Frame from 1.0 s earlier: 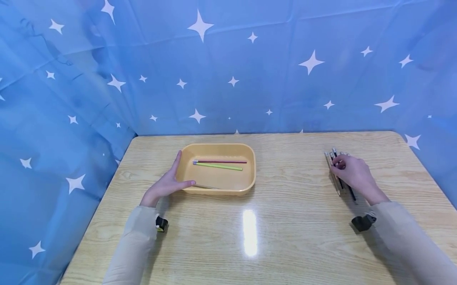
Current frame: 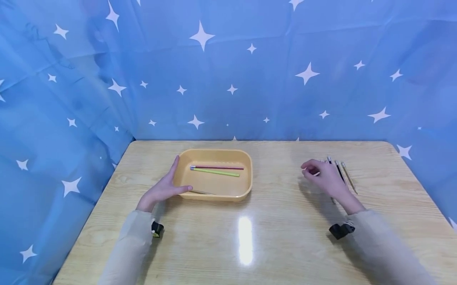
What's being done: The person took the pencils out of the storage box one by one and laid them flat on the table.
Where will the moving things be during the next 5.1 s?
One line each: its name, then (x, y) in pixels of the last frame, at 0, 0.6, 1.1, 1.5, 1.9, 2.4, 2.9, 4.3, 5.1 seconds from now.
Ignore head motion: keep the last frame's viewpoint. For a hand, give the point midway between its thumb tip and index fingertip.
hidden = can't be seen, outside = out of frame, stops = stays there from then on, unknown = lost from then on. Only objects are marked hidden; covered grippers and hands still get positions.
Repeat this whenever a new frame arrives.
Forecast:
natural wood pencil with pale eraser: (209, 194) (209, 194) (209, 194) (209, 194) (209, 194) (209, 194) (209, 195) (210, 189) (205, 177)
right hand: (309, 170) (289, 172) (264, 170) (242, 173) (224, 183) (209, 192) (210, 193) (210, 188) (207, 177)

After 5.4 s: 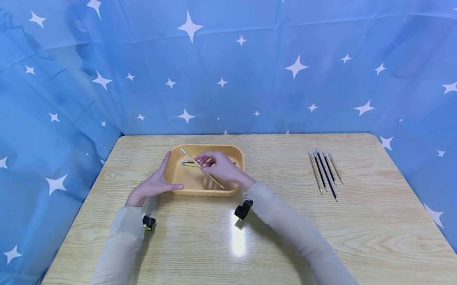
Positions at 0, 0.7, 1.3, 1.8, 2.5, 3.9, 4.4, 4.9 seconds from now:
natural wood pencil with pale eraser: (202, 169) (220, 167) (247, 167) (261, 174) (284, 176) (311, 173) stops
right hand: (203, 166) (221, 163) (248, 161) (263, 169) (286, 169) (315, 164) stops

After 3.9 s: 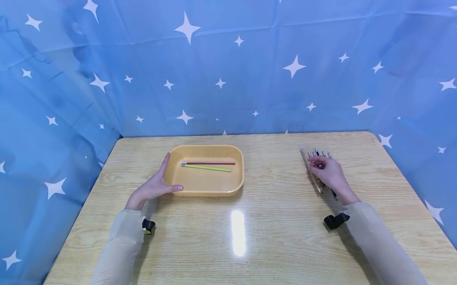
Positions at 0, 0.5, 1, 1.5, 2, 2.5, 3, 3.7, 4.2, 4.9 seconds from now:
right hand: (315, 163) (315, 164) (314, 165) (312, 166) (310, 163) (291, 163) (262, 157) (222, 160) (209, 167) (208, 169)

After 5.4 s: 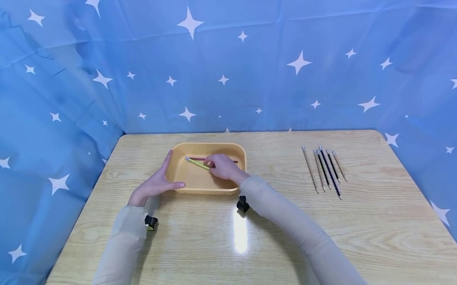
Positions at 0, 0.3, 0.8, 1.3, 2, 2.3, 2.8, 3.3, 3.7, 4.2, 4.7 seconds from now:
lime green pencil with blue eraser: (208, 168) (207, 164) (209, 156) (225, 150) (264, 154) (279, 162) (298, 168) (303, 169) stops
right hand: (211, 168) (211, 164) (213, 155) (230, 148) (269, 151) (285, 158) (303, 166) (308, 166) (309, 167) (307, 164) (284, 166)

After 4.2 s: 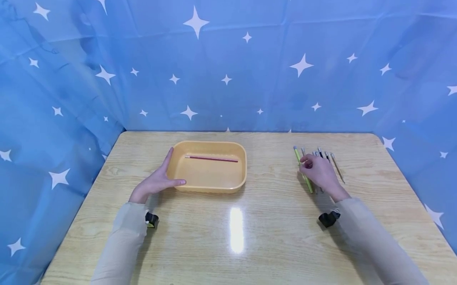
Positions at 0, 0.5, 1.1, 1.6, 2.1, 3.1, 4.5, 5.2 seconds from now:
right hand: (306, 165) (284, 166) (253, 159) (232, 161) (220, 162) (214, 163) (212, 162) (226, 155)

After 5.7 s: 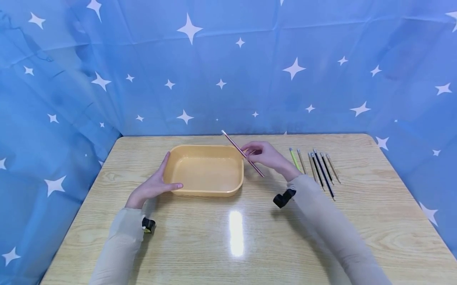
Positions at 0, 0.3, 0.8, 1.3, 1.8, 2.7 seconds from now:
red pencil: (243, 154) (261, 159) (284, 166) (292, 170) stops
right hand: (249, 154) (268, 159) (289, 165) (299, 169) (301, 170) (316, 170)

